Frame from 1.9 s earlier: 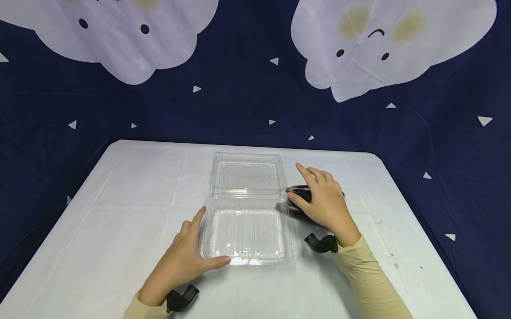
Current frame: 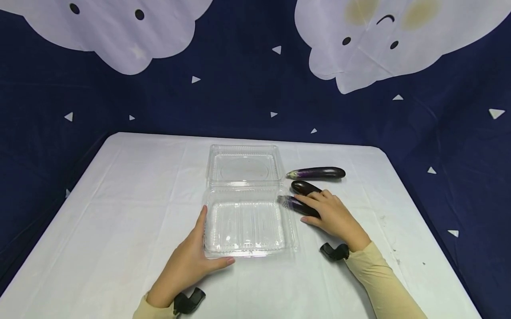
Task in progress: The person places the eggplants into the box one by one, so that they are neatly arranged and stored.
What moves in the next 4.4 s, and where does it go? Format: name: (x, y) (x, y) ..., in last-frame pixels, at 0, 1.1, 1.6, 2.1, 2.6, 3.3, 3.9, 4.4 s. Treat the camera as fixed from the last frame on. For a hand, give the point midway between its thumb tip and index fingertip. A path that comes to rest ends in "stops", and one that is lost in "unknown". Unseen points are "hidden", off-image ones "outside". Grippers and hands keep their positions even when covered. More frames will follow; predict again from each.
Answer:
purple eggplant: (308, 207) (309, 207) (314, 203) (315, 190) (280, 184) (255, 196) (251, 206) (248, 207)
right hand: (299, 208) (301, 207) (307, 204) (307, 191) (272, 184) (243, 200) (237, 209) (233, 210)

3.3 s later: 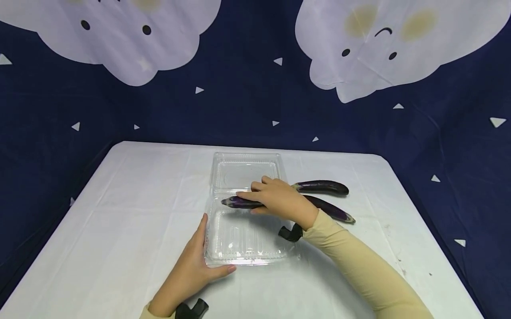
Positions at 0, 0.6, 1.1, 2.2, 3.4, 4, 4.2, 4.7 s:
purple eggplant: (257, 203) (253, 214) stops
right hand: (245, 207) (239, 216) (235, 217) (237, 219) (305, 172) (310, 179) stops

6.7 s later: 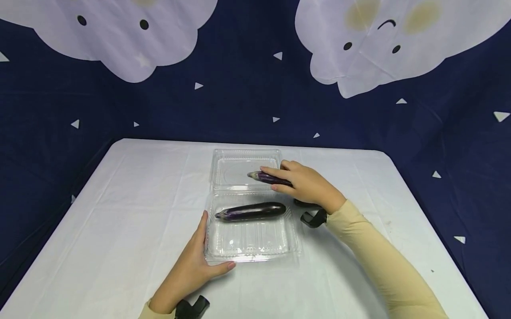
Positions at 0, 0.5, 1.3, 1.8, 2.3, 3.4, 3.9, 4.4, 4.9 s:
purple eggplant: (278, 180) (260, 200) (251, 221) stops
right hand: (267, 179) (245, 203) (233, 224) (232, 227) (231, 227) (235, 223) (249, 203) (279, 187) (296, 186)

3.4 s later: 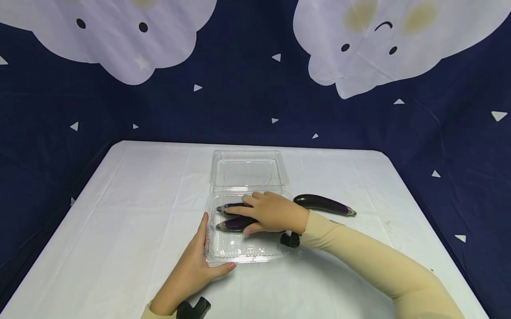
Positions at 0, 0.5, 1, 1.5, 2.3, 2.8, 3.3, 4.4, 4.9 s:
purple eggplant: (324, 204) (324, 204) (324, 204) (324, 204) (324, 204) (324, 203) (326, 202) (314, 189) (299, 191)
right hand: (235, 223) (249, 204) (279, 187) (295, 187) (301, 196) (302, 197) (304, 196) (293, 183) (275, 189)

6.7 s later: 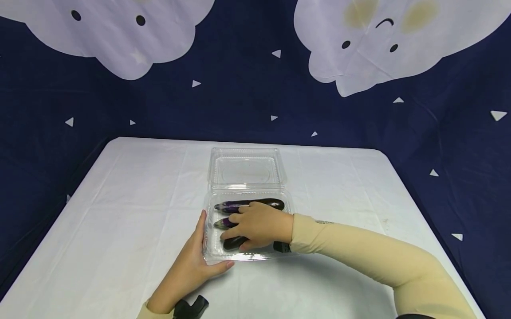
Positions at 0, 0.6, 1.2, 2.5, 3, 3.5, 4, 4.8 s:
left hand: (218, 235) (219, 235) (218, 235) (219, 234) (219, 234) (217, 233) (216, 233) (205, 211)
right hand: (231, 247) (232, 251) (225, 252) (242, 236) (273, 231) (288, 226) (292, 219) (292, 202)

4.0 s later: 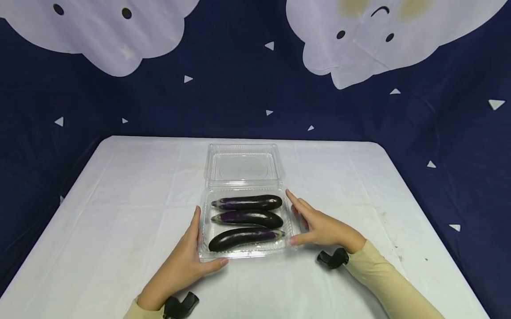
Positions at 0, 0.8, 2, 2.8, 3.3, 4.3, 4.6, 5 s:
clear plastic clamshell box: (244, 202) (244, 202) (244, 202) (244, 193) (244, 187) (244, 182) (245, 183) (245, 187)
left hand: (212, 231) (200, 209) (205, 174) (208, 167) (208, 163) (203, 155) (201, 155) (198, 160)
right hand: (289, 216) (289, 198) (280, 168) (277, 162) (278, 158) (282, 154) (287, 151) (295, 152)

